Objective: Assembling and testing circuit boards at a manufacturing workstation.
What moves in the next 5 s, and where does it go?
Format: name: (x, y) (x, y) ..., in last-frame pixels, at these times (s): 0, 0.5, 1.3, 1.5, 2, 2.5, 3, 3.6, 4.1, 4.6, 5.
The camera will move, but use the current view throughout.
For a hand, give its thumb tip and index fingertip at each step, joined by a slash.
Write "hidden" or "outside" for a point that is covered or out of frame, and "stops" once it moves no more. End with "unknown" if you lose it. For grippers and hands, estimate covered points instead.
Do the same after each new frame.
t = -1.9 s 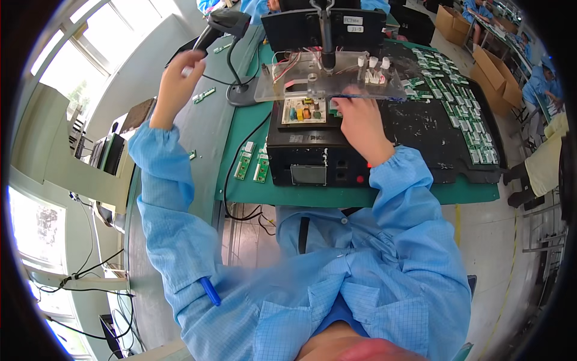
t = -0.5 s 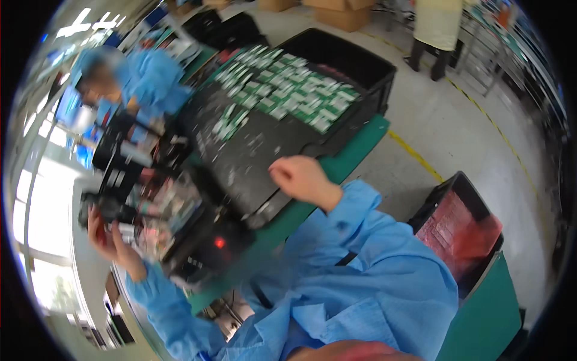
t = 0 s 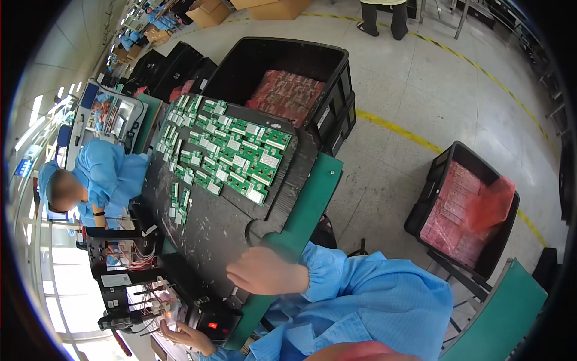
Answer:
left hand: (174, 321)/(160, 321) (188, 309)/(161, 310) (185, 310)/(144, 310) (185, 311)/(144, 312) (186, 320)/(143, 307) (187, 319)/(145, 308) (188, 319)/(146, 307) (185, 321)/(143, 312) (187, 315)/(150, 307) (187, 317)/(147, 307) (188, 315)/(145, 307)
right hand: (232, 277)/(241, 274) (248, 263)/(243, 260) (180, 320)/(147, 298) (181, 320)/(147, 297) (180, 329)/(146, 306) (179, 332)/(143, 309) (179, 327)/(147, 306) (182, 320)/(148, 302) (184, 324)/(150, 304) (184, 323)/(144, 299) (188, 330)/(146, 304)

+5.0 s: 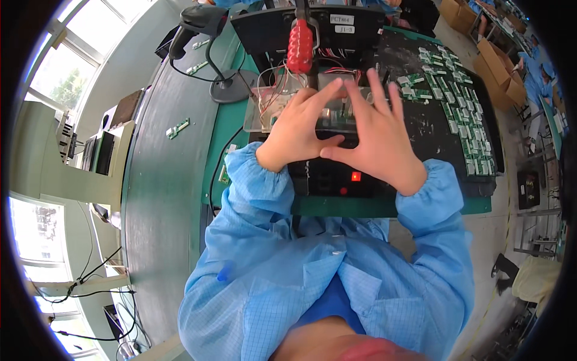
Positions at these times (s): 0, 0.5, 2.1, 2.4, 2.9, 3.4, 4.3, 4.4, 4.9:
right hand: (327, 150)/(350, 80) (324, 146)/(351, 76) (317, 142)/(343, 70) (319, 142)/(348, 76) (324, 138)/(351, 72) (348, 147)/(354, 90) (363, 98)/(367, 95) (361, 101)/(366, 97) (359, 101)/(367, 98)

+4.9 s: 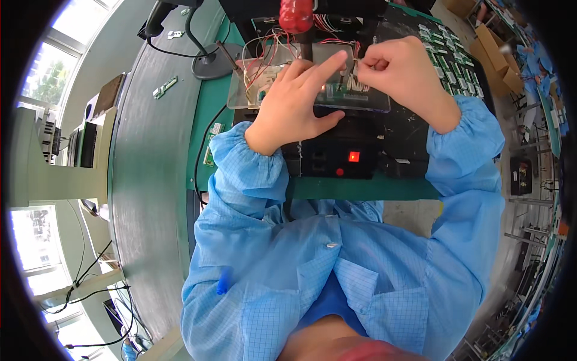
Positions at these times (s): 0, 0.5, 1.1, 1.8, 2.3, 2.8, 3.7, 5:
left hand: (337, 112)/(345, 52) (331, 112)/(339, 52) (335, 112)/(343, 54) (377, 123)/(375, 89) (384, 123)/(384, 98) (385, 131)/(380, 112) (387, 128)/(379, 109) (388, 124)/(378, 110)
right hand: (360, 72)/(368, 69) (355, 70)/(363, 68) (355, 69)/(363, 65) (338, 35)/(351, 36) (344, 52)/(362, 59) (347, 47)/(363, 54) (350, 54)/(366, 60) (351, 64)/(357, 56)

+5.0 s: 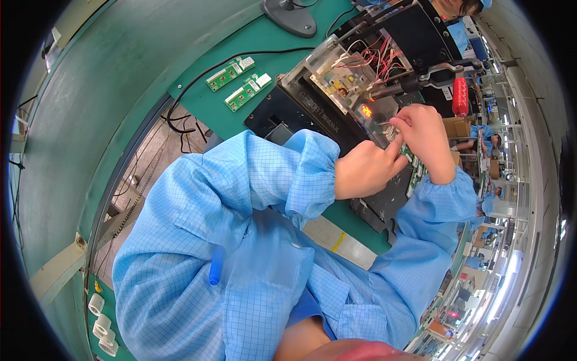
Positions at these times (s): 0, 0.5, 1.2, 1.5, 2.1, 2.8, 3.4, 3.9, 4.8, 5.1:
red-handled toggle clamp lever: (460, 97) (460, 97) (460, 97) (461, 98) (493, 64) hidden hidden hidden hidden hidden
small green circuit board: (377, 123) (377, 123) (377, 123) (377, 123) (375, 126) outside (299, 3) (168, 23) hidden hidden
small green circuit board: hidden hidden hidden hidden hidden hidden hidden (412, 195) (399, 180) (368, 151)
left hand: (383, 174)/(388, 161) (388, 172)/(388, 163) (387, 173)/(389, 164) (371, 203)/(372, 194) (367, 130)/(369, 113) outside outside/(322, 0) (161, 20)/(167, 15) outside (477, 26)/(471, 30)
right hand: (395, 120)/(401, 119) (397, 121)/(403, 117) (400, 120)/(407, 119) (428, 104)/(464, 89) (498, 72)/(484, 73) (350, 206)/(346, 205) (346, 203)/(343, 206) (407, 201)/(410, 194) (395, 182)/(399, 176) (363, 154)/(372, 144)

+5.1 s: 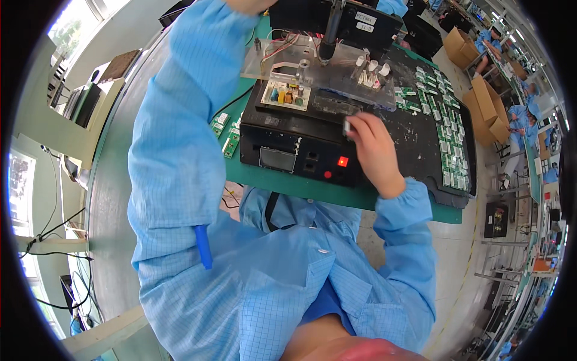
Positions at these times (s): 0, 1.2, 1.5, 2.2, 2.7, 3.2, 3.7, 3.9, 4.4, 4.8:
small green circuit board: (348, 127) (348, 111) stops
right hand: (353, 133)/(353, 120) (316, 186)/(306, 168) (335, 185)/(325, 175) (328, 203)/(330, 197) (321, 213)/(320, 214) (313, 206)/(324, 204) (296, 218)/(301, 218) (289, 229)/(294, 226) (289, 237)/(294, 235) (298, 230)/(302, 228)

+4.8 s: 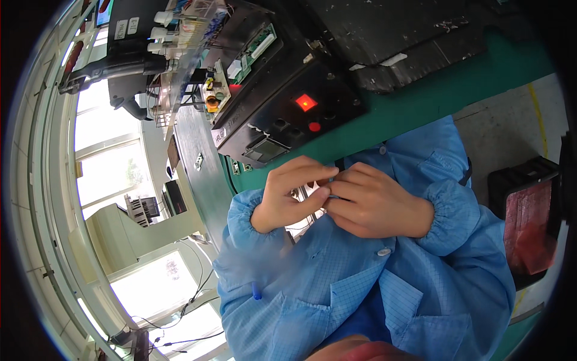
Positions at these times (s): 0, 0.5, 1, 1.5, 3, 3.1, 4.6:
small green circuit board: (252, 54) (252, 54) (252, 54) (245, 61) (232, 56) stops
left hand: (325, 192)/(331, 178) (302, 214)/(279, 206) (252, 231)/(231, 220) (71, 176)/(69, 164) (245, 71)/(208, 39) (246, 72)/(209, 38) (251, 76)/(214, 30)
right hand: (334, 211)/(338, 206) (328, 206)/(309, 207) (296, 208)/(271, 213) (281, 111)/(244, 79) (245, 54)/(187, 26) (247, 53)/(188, 25) (264, 55)/(201, 23)

